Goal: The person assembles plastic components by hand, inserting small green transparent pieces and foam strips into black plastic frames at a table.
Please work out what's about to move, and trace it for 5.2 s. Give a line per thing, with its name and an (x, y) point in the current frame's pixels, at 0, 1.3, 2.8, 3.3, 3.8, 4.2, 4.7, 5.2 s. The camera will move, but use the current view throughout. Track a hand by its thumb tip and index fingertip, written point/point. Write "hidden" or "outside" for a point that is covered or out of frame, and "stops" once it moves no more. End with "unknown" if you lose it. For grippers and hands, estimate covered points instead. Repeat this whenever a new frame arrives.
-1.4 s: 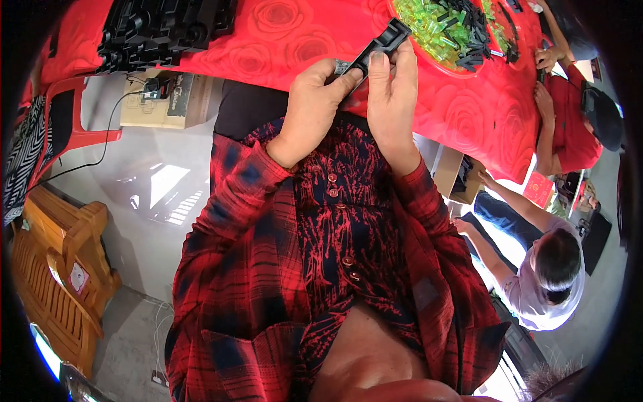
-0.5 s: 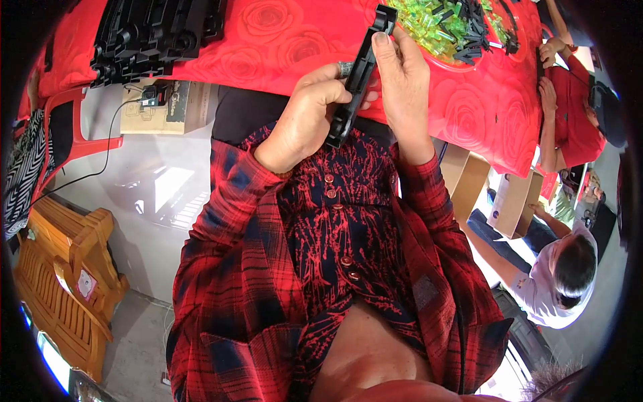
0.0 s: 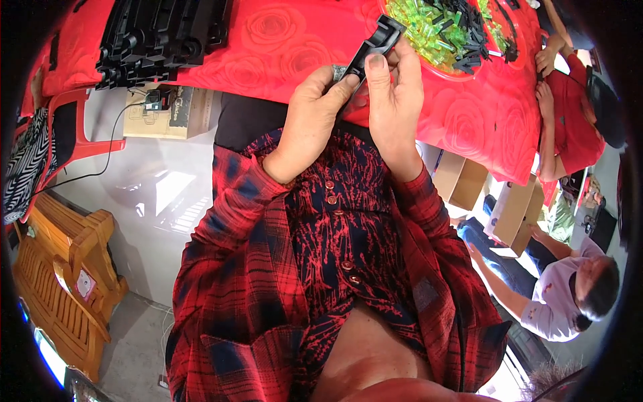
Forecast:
long black plastic frame: (358, 68) (370, 90) (365, 83) (352, 75) (379, 71) (362, 43) (357, 32) (349, 33)
left hand: (353, 77)/(357, 82) (348, 114)/(381, 84) (364, 88)/(360, 91) (356, 77)/(364, 74) (352, 67)/(370, 58) (296, 23)/(332, 20) (359, 39)/(359, 24) (345, 38)/(344, 39)
right hand: (373, 56)/(380, 34) (396, 48)/(391, 40) (382, 74)/(395, 52) (373, 50)/(380, 39) (425, 48)/(444, 28) (400, 66)/(423, 62) (365, 85)/(363, 77) (333, 102)/(339, 84)

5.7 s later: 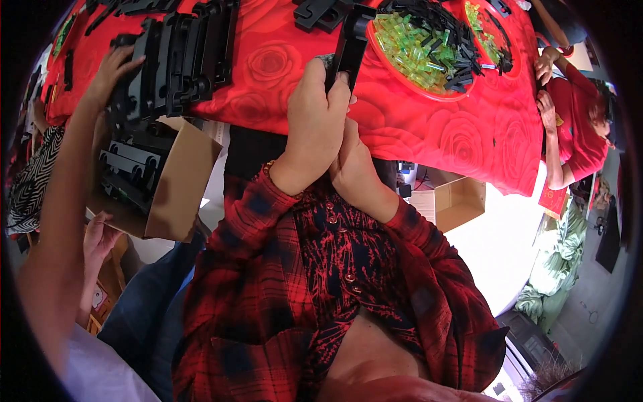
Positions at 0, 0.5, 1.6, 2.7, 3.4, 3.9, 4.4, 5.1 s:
long black plastic frame: (342, 72) (325, 92) (351, 117) (355, 106) (345, 94) (340, 85) (326, 58) (326, 67)
left hand: (340, 76)/(341, 80) (326, 93)/(329, 95) (347, 121)/(337, 130) (347, 111)/(344, 119) (335, 110)/(348, 101) (328, 102)/(332, 74) (322, 72)/(316, 57) (327, 76)/(320, 74)
right hand: (323, 142)/(333, 115) (339, 143)/(339, 122) (409, 69)/(390, 58) (410, 71)/(398, 67) (365, 88)/(362, 80) (352, 89)/(355, 75) (335, 64)/(342, 64) (338, 63)/(342, 64)

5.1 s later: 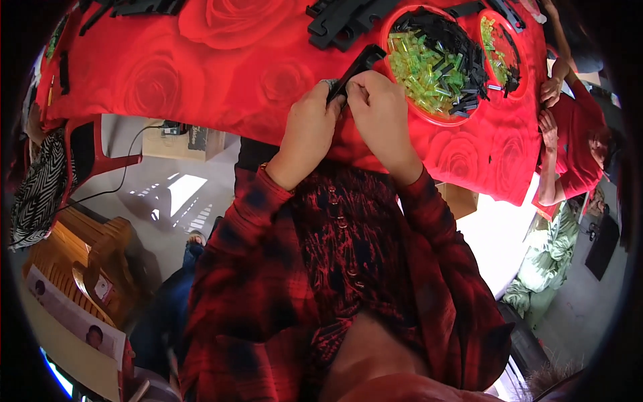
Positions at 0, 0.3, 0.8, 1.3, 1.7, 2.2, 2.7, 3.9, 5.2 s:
long black plastic frame: (339, 89) (335, 93) (339, 95) (340, 99) (341, 100) (341, 107) (337, 110) (327, 98) (332, 102)
left hand: (339, 98)/(332, 95) (338, 98)/(336, 96) (336, 100)/(340, 102) (340, 104)/(340, 98) (343, 106)/(339, 105) (337, 116)/(347, 104) (313, 93)/(345, 99) (331, 106)/(328, 102) (330, 108)/(326, 112)
right hand: (351, 88)/(354, 88) (351, 94)/(350, 90) (384, 63)/(397, 40) (371, 61)/(369, 43) (371, 64)/(367, 44) (371, 59)/(369, 44) (374, 62)/(380, 45) (338, 104)/(339, 96) (358, 64)/(364, 43)

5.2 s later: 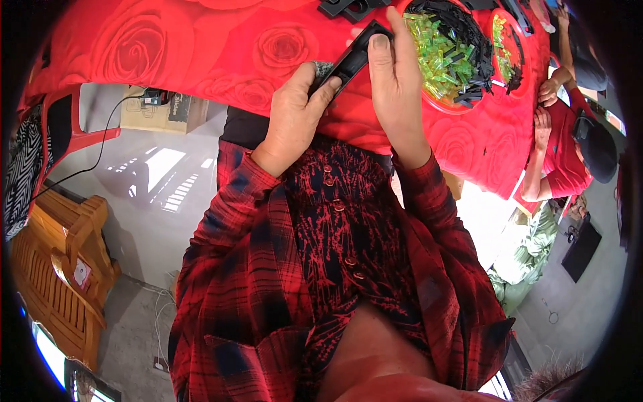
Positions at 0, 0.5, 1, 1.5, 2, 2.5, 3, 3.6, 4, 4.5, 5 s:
long black plastic frame: (340, 74) (339, 80) (343, 81) (343, 84) (303, 74) (331, 66) (318, 76) (320, 70) (337, 64) stops
small green transparent piece: hidden hidden hidden hidden hidden hidden hidden (371, 58) (355, 61) stops
left hand: (335, 81)/(329, 85) (338, 85)/(335, 89) (342, 90)/(346, 85) (303, 52)/(349, 73) (295, 85)/(291, 79) (325, 80)/(321, 58) (313, 97)/(301, 58) (325, 75)/(309, 55) (331, 64)/(312, 50) (334, 63)/(312, 53) (335, 64)/(315, 55)
right hand: (377, 38)/(382, 18) (368, 44)/(373, 26) (385, 37)/(381, 24) (391, 32)/(383, 27) (425, 59)/(423, 52) (420, 53)/(429, 53) (421, 48)/(428, 50) (378, 57)/(381, 53) (363, 62)/(363, 55) stops

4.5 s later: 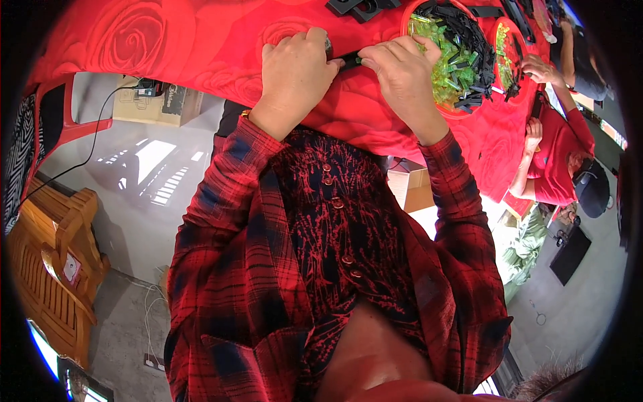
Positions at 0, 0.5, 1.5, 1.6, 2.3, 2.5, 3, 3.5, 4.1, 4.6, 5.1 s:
long black plastic frame: (342, 61) (344, 63) (329, 69) (329, 69) (334, 79) (345, 71) (355, 95) (336, 81) stops
small green transparent piece: (359, 60) (357, 62) (346, 66) (346, 66) (394, 61) (412, 79) (443, 100) (355, 78) (353, 72) stops
left hand: (338, 60)/(316, 49) (339, 61)/(319, 51) (317, 86)/(313, 61) (318, 86)/(313, 62) (324, 100)/(323, 68) (331, 75)/(362, 59) (339, 95)/(354, 81) (333, 92)/(319, 75) (319, 99)/(315, 71) (316, 100)/(310, 77) (318, 99)/(310, 79)
right hand: (368, 61)/(368, 56) (369, 61)/(365, 57) (357, 65)/(354, 60) (357, 65)/(353, 61) (402, 69)/(403, 62) (420, 85)/(421, 80) (445, 101)/(446, 95) (361, 78)/(366, 77) (355, 73)/(362, 71) stops

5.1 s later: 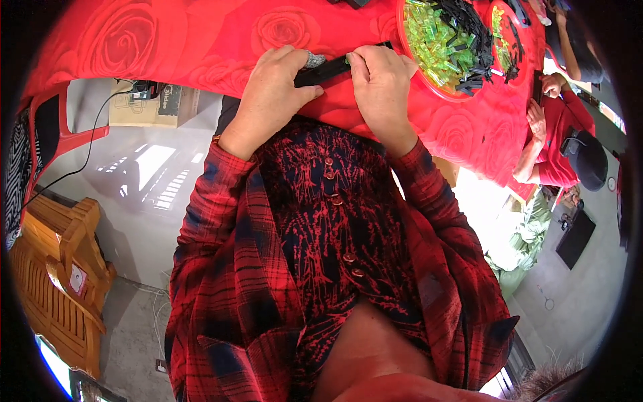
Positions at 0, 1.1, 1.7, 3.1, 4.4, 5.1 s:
long black plastic frame: (330, 69) (330, 69) (329, 70) (362, 88) (352, 97) (355, 100)
left hand: (316, 87)/(306, 68) (316, 92)/(313, 64) (315, 91)/(310, 67) (349, 117)/(346, 75) (336, 97)/(353, 97) (334, 96)/(349, 95)
right hand: (349, 58)/(356, 58) (351, 59)/(360, 59) (348, 60)/(356, 59) (411, 45)/(411, 32) (358, 119)/(368, 89) (354, 120)/(369, 95)

